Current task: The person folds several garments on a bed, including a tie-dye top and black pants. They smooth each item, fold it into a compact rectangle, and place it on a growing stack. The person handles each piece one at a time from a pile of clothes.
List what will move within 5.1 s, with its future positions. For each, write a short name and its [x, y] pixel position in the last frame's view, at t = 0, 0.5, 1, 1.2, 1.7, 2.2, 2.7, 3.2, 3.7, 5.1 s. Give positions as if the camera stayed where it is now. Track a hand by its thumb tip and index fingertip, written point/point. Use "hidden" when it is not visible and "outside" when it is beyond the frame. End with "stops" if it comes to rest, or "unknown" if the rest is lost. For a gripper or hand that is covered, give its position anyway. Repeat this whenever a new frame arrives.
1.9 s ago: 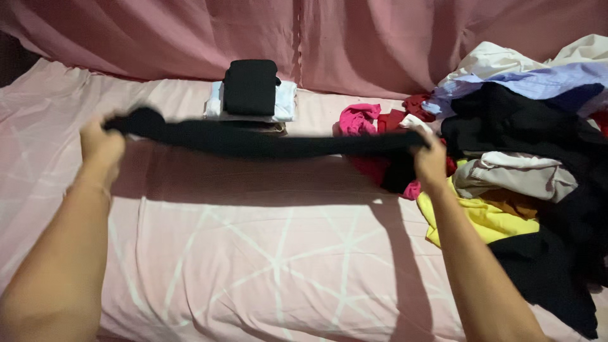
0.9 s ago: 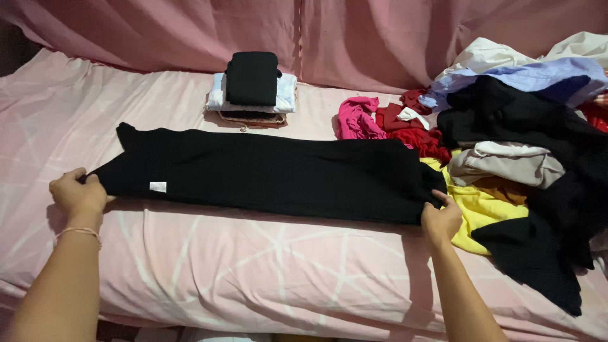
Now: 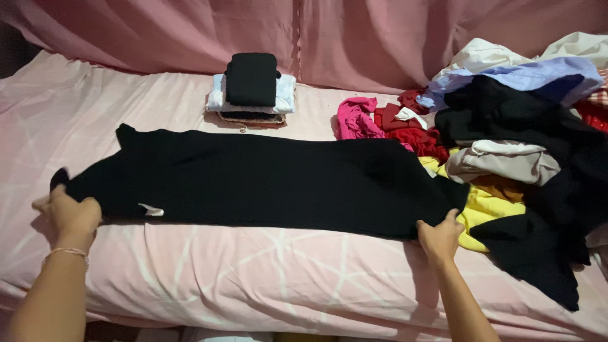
long black garment: [269, 184] [270, 186] [264, 186] [266, 185] [269, 189] [258, 180] [261, 173] [263, 174] [263, 173] [266, 180]
left hand: [85, 206]/[66, 188] [70, 213]/[42, 221] [37, 217]/[38, 216] [49, 229]/[42, 232] [52, 220]/[49, 219] [59, 171]/[53, 172] [88, 167]/[77, 168] [100, 167]/[83, 174] [91, 162]/[78, 167] [110, 156]/[99, 150]
right hand: [420, 223]/[452, 208] [434, 230]/[460, 215] [418, 240]/[408, 229] [411, 243]/[405, 227] [424, 235]/[433, 230] [410, 183]/[418, 185] [401, 182]/[418, 191] [404, 187]/[422, 191] [393, 180]/[408, 178] [404, 149]/[407, 141]

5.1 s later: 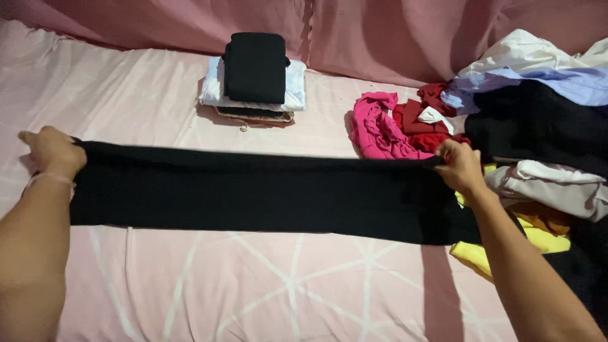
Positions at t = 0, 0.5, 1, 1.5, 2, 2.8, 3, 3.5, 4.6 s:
long black garment: [271, 193] [268, 200] [278, 203] [274, 202] [277, 200] [254, 198] [253, 198] [292, 207] [327, 210]
left hand: [78, 151]/[63, 144] [49, 179]/[61, 175] [241, 174]/[229, 156] [264, 192]/[256, 169] [107, 158]/[48, 152] [11, 151]/[1, 157] [6, 120]/[2, 126] [280, 151]/[270, 139] [317, 211]/[309, 188]
right hand: [434, 167]/[439, 158] [430, 213]/[436, 199] [362, 208]/[361, 191] [367, 208]/[372, 187] [401, 210]/[425, 192] [359, 204]/[369, 178] [335, 203]/[335, 185] [343, 175]/[313, 176] [382, 205]/[370, 191]

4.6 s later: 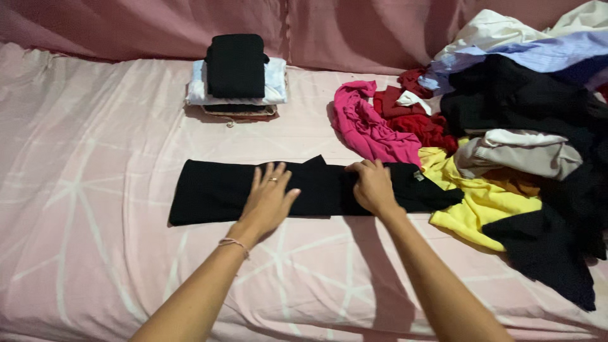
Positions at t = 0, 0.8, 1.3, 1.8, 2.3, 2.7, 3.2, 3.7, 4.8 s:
long black garment: [309, 190] [314, 194] [315, 194] [314, 193] [309, 190] [315, 190] [332, 192] [334, 191] [289, 189]
left hand: [297, 191]/[289, 171] [367, 182]/[361, 166] [365, 174]/[370, 162] [363, 188]/[360, 186] [242, 172]/[240, 171] [233, 173]/[224, 164] [264, 187]/[252, 172] [232, 179]/[214, 191] [256, 153]/[242, 139]
right hand: [360, 180]/[348, 170] [397, 174]/[395, 158] [423, 151]/[422, 144] [422, 174]/[424, 161] [312, 176]/[335, 175] [334, 150]/[343, 158] [383, 163]/[393, 171] [385, 168]/[398, 172] [319, 163]/[307, 169]

